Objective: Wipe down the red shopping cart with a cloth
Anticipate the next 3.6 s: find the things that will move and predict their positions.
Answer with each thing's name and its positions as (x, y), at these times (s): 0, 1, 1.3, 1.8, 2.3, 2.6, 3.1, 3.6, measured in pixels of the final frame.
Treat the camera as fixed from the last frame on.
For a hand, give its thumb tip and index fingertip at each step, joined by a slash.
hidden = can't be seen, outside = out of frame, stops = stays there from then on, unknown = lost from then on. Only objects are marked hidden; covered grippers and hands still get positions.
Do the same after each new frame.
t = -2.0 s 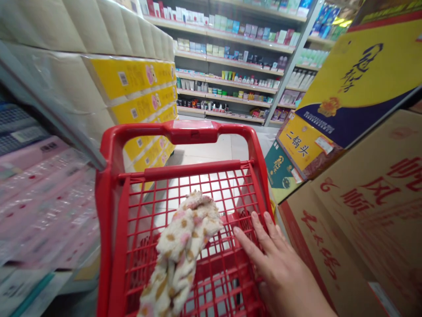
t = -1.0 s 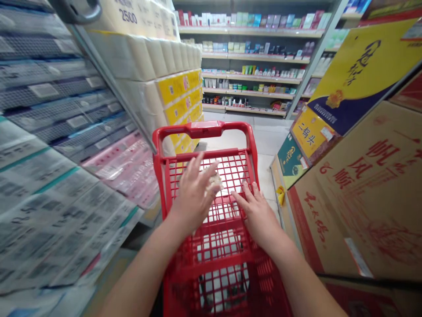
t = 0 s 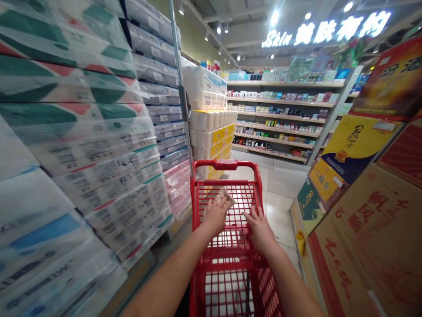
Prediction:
white patterned cloth: (224, 198) (215, 188) (215, 189) (227, 203) (222, 205) (217, 208) (230, 236) (215, 226)
left hand: (218, 211)/(229, 198) (216, 201)/(223, 194) (217, 204)/(224, 194) (224, 218)/(235, 209) (223, 227)/(233, 216) (218, 237)/(229, 222) (222, 256)/(236, 241) (215, 253)/(223, 236)

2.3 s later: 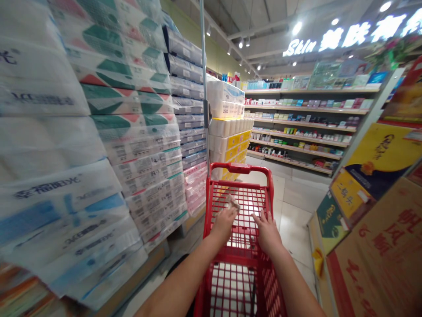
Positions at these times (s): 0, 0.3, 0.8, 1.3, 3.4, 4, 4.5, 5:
white patterned cloth: (232, 205) (227, 207) (238, 235) (224, 224) (233, 222) (250, 241) (237, 227) (239, 228)
left hand: (231, 223)/(242, 214) (226, 231)/(237, 219) (228, 248)/(242, 237) (222, 244)/(231, 230) (234, 249)/(234, 232) (239, 255)/(248, 242) (231, 244)/(238, 231) (235, 250)/(247, 239)

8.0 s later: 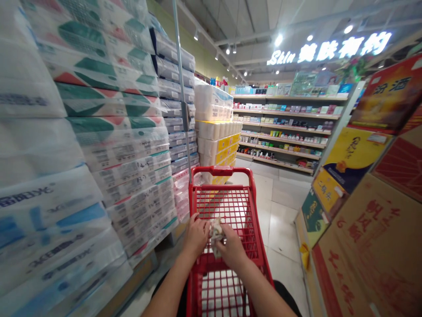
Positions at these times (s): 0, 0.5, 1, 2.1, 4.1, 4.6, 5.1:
white patterned cloth: (217, 236) (239, 216) (226, 225) (224, 229) (235, 246) stops
right hand: (222, 238)/(217, 227) (237, 229)/(229, 216) (232, 234)/(223, 223) (232, 239)/(220, 228) unknown

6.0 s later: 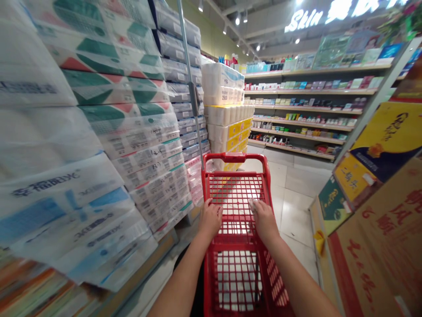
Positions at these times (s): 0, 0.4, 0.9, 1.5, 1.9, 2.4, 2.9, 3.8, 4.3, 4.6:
white patterned cloth: (253, 205) (242, 212) (248, 201) (255, 204) (252, 206) (242, 211) (249, 205) (246, 203) (243, 206) (244, 206)
left hand: (221, 208)/(223, 212) (221, 209)/(222, 211) (224, 205)/(221, 209) (224, 206)/(221, 209) (223, 206)/(220, 209) (221, 206)/(220, 208) (222, 208)/(222, 207) (232, 210)/(229, 211) stops
right hand: (251, 214)/(243, 204) (244, 228)/(236, 212) (249, 211)/(242, 200) (254, 216)/(248, 199) (254, 216)/(245, 203) (250, 217)/(242, 206) (251, 212)/(244, 200) (245, 214)/(238, 202) (247, 215)/(241, 203) (244, 215)/(240, 204)

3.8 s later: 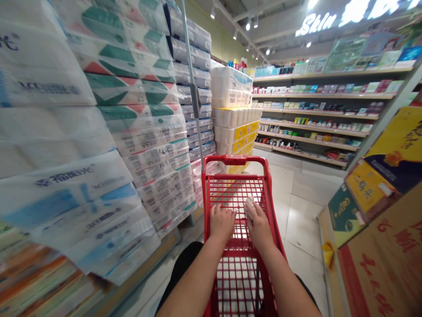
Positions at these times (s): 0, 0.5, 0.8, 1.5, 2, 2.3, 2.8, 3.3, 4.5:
white patterned cloth: (249, 206) (247, 209) (248, 209) (238, 216) (246, 215) (249, 214) (236, 209) (240, 182) (242, 181)
left hand: (235, 212)/(232, 214) (235, 212)/(232, 215) (234, 213)/(232, 215) (232, 213)/(231, 216) (232, 213)/(231, 216) (232, 213)/(231, 215) (229, 213)/(230, 215) (230, 212)/(230, 215) (232, 187)/(230, 191)
right hand: (249, 218)/(242, 204) (251, 218)/(245, 206) (247, 218)/(243, 206) (248, 224)/(239, 212) (245, 223)/(241, 210) (248, 224)/(241, 208) (244, 214)/(233, 202) (241, 191)/(234, 184) (243, 189)/(243, 176)

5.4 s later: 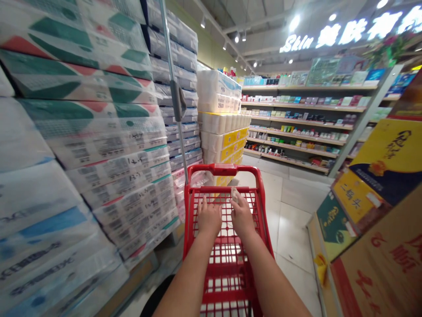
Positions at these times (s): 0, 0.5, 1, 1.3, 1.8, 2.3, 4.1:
white patterned cloth: (235, 195) (244, 197) (226, 195) (232, 191) (231, 191) (233, 188) hidden
right hand: (239, 208)/(231, 197) (240, 206)/(239, 193) (230, 211)/(223, 200) (235, 209)/(230, 196) (235, 208)/(230, 196) (235, 203)/(228, 193) unknown

